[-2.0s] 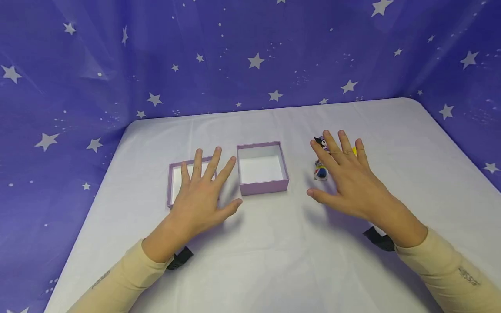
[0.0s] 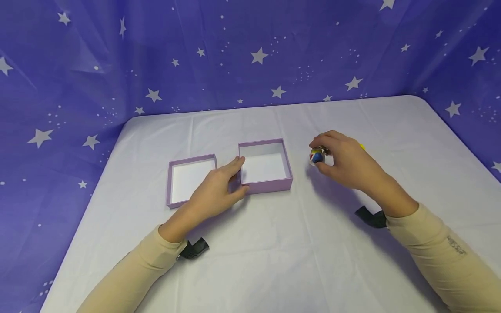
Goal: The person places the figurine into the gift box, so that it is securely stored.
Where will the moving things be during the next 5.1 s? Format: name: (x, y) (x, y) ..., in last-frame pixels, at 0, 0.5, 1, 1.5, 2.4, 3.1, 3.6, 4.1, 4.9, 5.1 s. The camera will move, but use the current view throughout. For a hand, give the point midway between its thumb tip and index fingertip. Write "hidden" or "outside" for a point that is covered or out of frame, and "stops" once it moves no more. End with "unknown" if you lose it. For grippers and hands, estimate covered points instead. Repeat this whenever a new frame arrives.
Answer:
small blue and yellow figurine: (318, 155) (300, 153) (280, 158) (266, 164) (250, 174) stops
right hand: (314, 156) (295, 155) (277, 158) (261, 165) (248, 178) (248, 177) (264, 160) (304, 142) (328, 144) (328, 144)

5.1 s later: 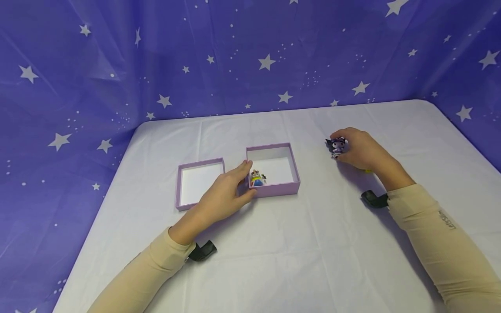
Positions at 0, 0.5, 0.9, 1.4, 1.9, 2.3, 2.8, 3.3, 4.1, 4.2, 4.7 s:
black and purple Kuromi figurine: (337, 147) (334, 152) (327, 151) (315, 147) (297, 146) (281, 154) (272, 161) (268, 165) stops
right hand: (335, 148) (332, 153) (325, 151) (312, 148) (295, 147) (279, 155) (270, 163) (265, 167) (266, 169) (266, 170) (275, 162)

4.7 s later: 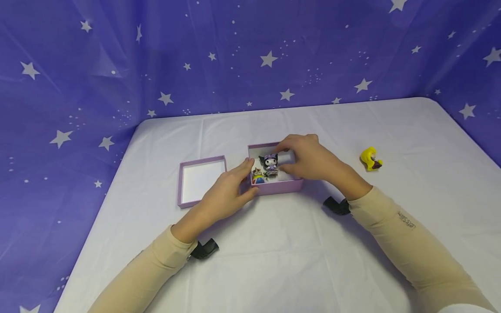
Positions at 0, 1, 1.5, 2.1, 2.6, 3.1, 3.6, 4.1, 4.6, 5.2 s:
yellow-haired princess figurine: (370, 159) (370, 159) (370, 159) (372, 160) (355, 162) (332, 162) (318, 161) (301, 161) (288, 164) (285, 168)
right hand: (277, 160) (347, 151) (371, 159) (371, 159) (354, 161) (330, 162) (316, 161) (299, 161) (284, 166) (283, 174)

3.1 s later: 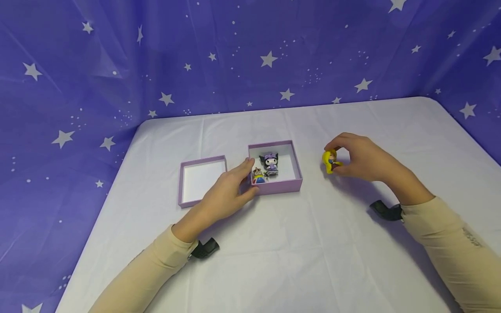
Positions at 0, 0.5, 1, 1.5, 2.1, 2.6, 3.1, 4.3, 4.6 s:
yellow-haired princess figurine: (332, 162) (317, 160) (300, 161) (288, 163) (285, 167) (284, 168) hidden (287, 170) (287, 170)
left hand: (255, 174) (255, 174) (255, 174) (255, 174) (255, 173) (255, 173) (254, 172) (186, 176) (184, 173)
right hand: (330, 162) (316, 161) (298, 161) (284, 166) (283, 174) (283, 174) (263, 167) (210, 183) (213, 183)

